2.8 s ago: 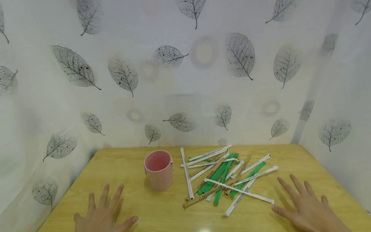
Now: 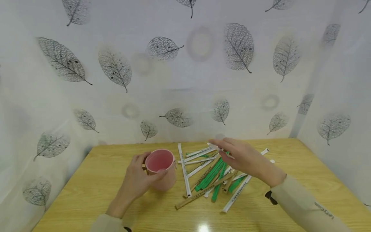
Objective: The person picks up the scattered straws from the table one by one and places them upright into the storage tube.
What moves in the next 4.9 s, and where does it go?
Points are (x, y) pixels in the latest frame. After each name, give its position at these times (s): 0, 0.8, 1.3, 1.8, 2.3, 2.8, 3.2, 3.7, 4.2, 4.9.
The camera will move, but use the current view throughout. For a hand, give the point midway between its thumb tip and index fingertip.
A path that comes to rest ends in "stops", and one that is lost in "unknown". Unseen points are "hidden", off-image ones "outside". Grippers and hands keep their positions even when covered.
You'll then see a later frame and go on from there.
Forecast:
white paper-wrapped straw: (227, 153) (192, 118) (170, 130) (171, 146) (170, 154) (170, 154) (151, 154) stops
brown paper-wrapped straw: (203, 192) (203, 192) (203, 192) (203, 192) (203, 192) (203, 192) (203, 192) (203, 192) (196, 197) (192, 168)
right hand: (216, 149) (195, 101) (172, 113) (168, 128) (166, 141) (169, 144) (184, 153) (193, 192) (195, 202) (188, 168)

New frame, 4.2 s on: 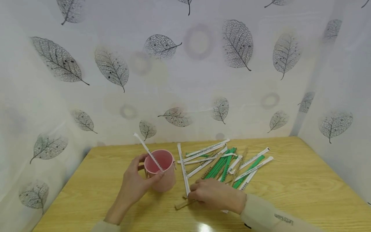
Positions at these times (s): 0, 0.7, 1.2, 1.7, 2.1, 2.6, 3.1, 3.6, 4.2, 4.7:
brown paper-wrapped straw: (196, 198) (192, 168) (191, 131) (176, 119) (169, 131) (167, 145) (168, 151) (168, 151) (171, 152) (153, 150)
right hand: (195, 202) (188, 167) (189, 120) (179, 106) (170, 118) (167, 136) (167, 145) (168, 146) (171, 146) (184, 158)

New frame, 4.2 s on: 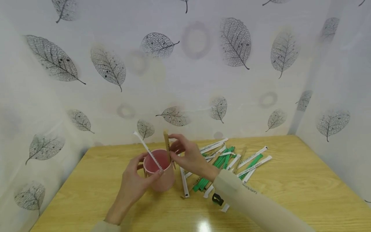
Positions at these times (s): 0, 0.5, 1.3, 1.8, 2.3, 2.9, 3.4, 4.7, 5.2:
brown paper-wrapped straw: (168, 151) (148, 150) stops
brown paper-wrapped straw: (240, 160) (240, 160) (238, 161) (230, 173) (219, 152) (190, 133) (173, 124) (167, 152) (167, 149)
right hand: (169, 146) (183, 158) (232, 184) (224, 180) (212, 146) (192, 118) (178, 111) (164, 146) (167, 141)

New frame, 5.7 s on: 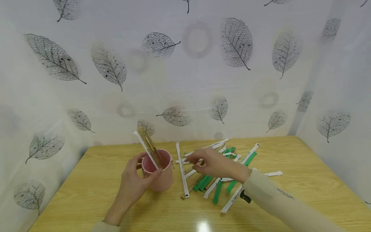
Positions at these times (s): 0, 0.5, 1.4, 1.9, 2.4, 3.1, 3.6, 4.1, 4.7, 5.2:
white paper-wrapped straw: (268, 175) (268, 175) (259, 173) (245, 165) (240, 157) (204, 134) (174, 127) (166, 139) (167, 150) (167, 154)
right hand: (188, 165) (220, 192) (229, 188) (229, 167) (227, 140) (201, 110) (175, 99) (163, 116) (162, 136) (163, 141)

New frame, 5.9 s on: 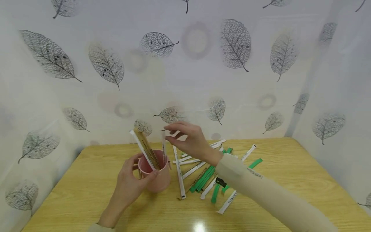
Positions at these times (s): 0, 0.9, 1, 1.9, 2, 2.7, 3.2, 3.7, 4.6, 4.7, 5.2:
white paper-wrapped straw: (164, 149) (153, 146) stops
white paper-wrapped straw: (232, 198) (232, 198) (232, 197) (234, 190) (232, 189) (222, 174) (208, 157) (189, 137) (165, 135) (165, 138) (164, 148)
right hand: (166, 135) (221, 193) (224, 200) (214, 200) (213, 198) (209, 173) (202, 148) (189, 118) (163, 116) (162, 119) (161, 132)

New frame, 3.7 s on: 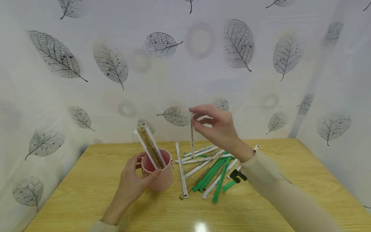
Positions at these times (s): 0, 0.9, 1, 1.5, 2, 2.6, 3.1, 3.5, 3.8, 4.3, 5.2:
white paper-wrapped straw: (192, 134) (168, 133) (167, 136) (167, 146) (167, 152) (161, 146) stops
white paper-wrapped straw: (181, 169) (181, 169) (181, 169) (181, 169) (181, 169) (181, 169) (181, 169) (183, 170) (186, 173) (182, 161) (183, 132)
right hand: (192, 117) (166, 115) (165, 118) (164, 131) (164, 138) (171, 139) (183, 180) (187, 195) (189, 198) (183, 169) (185, 116)

